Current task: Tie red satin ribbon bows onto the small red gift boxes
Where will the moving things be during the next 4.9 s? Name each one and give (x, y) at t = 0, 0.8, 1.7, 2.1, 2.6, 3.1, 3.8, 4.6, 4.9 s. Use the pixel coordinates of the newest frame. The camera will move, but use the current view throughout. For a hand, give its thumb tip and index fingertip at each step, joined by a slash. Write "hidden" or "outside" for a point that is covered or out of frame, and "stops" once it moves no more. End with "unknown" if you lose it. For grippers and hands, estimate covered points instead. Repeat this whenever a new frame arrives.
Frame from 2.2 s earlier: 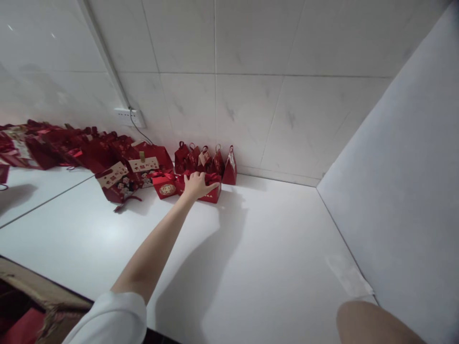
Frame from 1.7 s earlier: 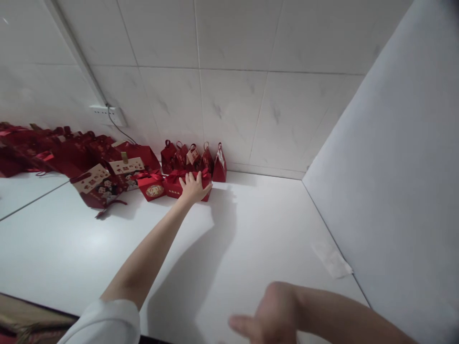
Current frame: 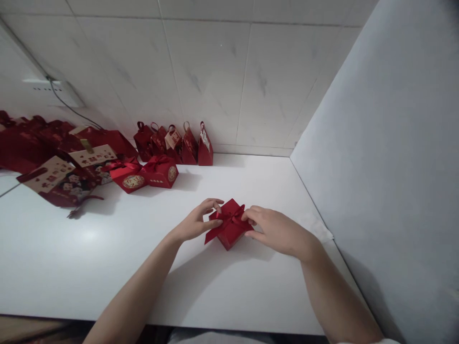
small red gift box with ribbon bow: (230, 225) (224, 218) (220, 221) stops
left hand: (223, 220)/(220, 217) (216, 215)/(211, 223) (218, 216)/(207, 220) (215, 213)/(206, 222) (215, 212)/(206, 221) (212, 207)/(208, 217) (222, 218)/(207, 223) stops
right hand: (248, 231)/(245, 229) (222, 231)/(218, 237) (235, 215)/(227, 215) (219, 217)/(218, 218) (220, 218)/(219, 220) (233, 214)/(228, 207) (237, 202)/(237, 208) (233, 208)/(237, 214) (232, 212)/(241, 220)

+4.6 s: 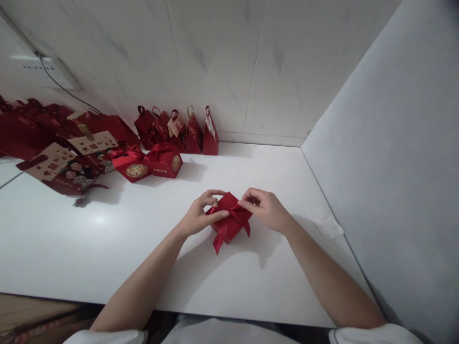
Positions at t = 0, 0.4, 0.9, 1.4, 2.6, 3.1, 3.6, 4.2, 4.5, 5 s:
small red gift box with ribbon bow: (228, 217) (227, 216) (227, 216) (227, 214) hidden (232, 190) (231, 175) (234, 173) (245, 171) (231, 172)
left hand: (227, 211)/(214, 217) (227, 209)/(212, 218) (225, 208)/(213, 213) (207, 231)/(219, 193) unknown
right hand: (240, 201)/(244, 207) (240, 206)/(249, 214) (240, 205)/(245, 212) (253, 231)/(254, 233) unknown

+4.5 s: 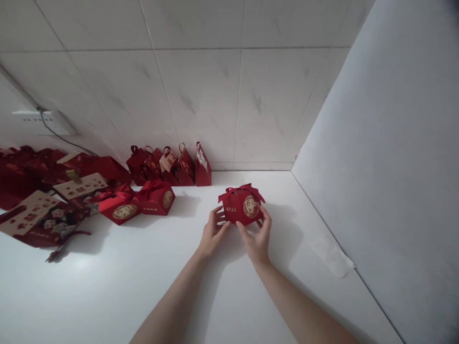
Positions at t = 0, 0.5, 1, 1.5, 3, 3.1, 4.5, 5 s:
small red gift box with ribbon bow: (242, 205) (228, 207) (235, 208) (234, 214) (229, 210) (229, 210) (229, 210) (237, 206)
left hand: (229, 223)/(226, 206) (217, 215)/(221, 203) (224, 219)/(222, 201) (222, 223)/(227, 210) (212, 211)/(222, 205) (212, 212)/(223, 206) (214, 213)/(224, 209) (223, 216)/(221, 211)

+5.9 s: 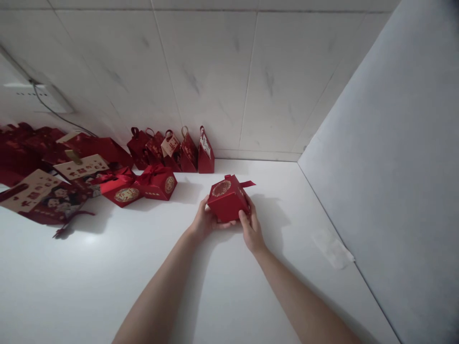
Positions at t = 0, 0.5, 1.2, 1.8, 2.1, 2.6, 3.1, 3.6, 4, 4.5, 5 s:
left hand: (210, 196)/(230, 200) (213, 202)/(224, 193) (214, 199)/(224, 193) (214, 198)/(225, 194) (216, 200)/(225, 197) (214, 203)/(225, 193) (215, 204)/(225, 194) (216, 205)/(226, 196) (218, 206)/(226, 193) stops
right hand: (243, 210)/(247, 194) (253, 208)/(249, 194) (242, 214)/(247, 195) (244, 212)/(249, 194) (247, 209)/(243, 194) (244, 213)/(244, 195) (246, 214)/(242, 197) stops

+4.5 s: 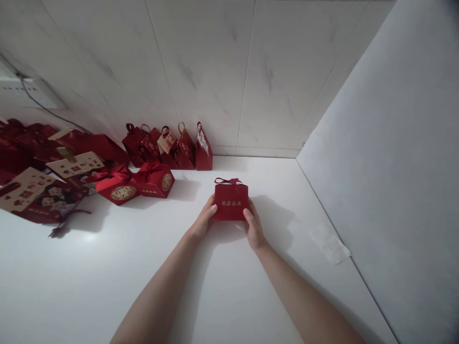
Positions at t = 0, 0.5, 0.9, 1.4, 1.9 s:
small red gift box with ribbon bow: (231, 201) (231, 201) (227, 202) (220, 220) (217, 230)
left hand: (217, 204)/(224, 190) (217, 204)/(225, 189) (217, 206)/(212, 188) (195, 195)/(199, 190) (192, 190)/(191, 187)
right hand: (245, 208)/(243, 193) (246, 208)/(243, 192) (252, 207)/(253, 192) (253, 204)/(248, 194) (247, 209)/(242, 203)

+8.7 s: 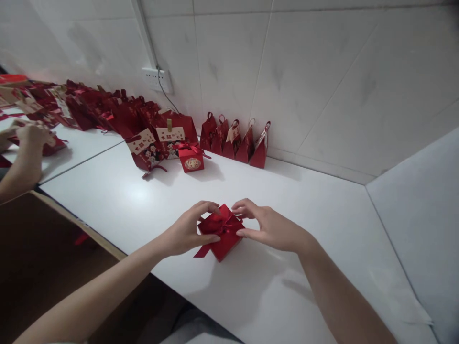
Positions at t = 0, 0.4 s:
left hand: (220, 235)/(220, 218) (222, 239)/(211, 233)
right hand: (240, 232)/(231, 211) (239, 228)/(243, 233)

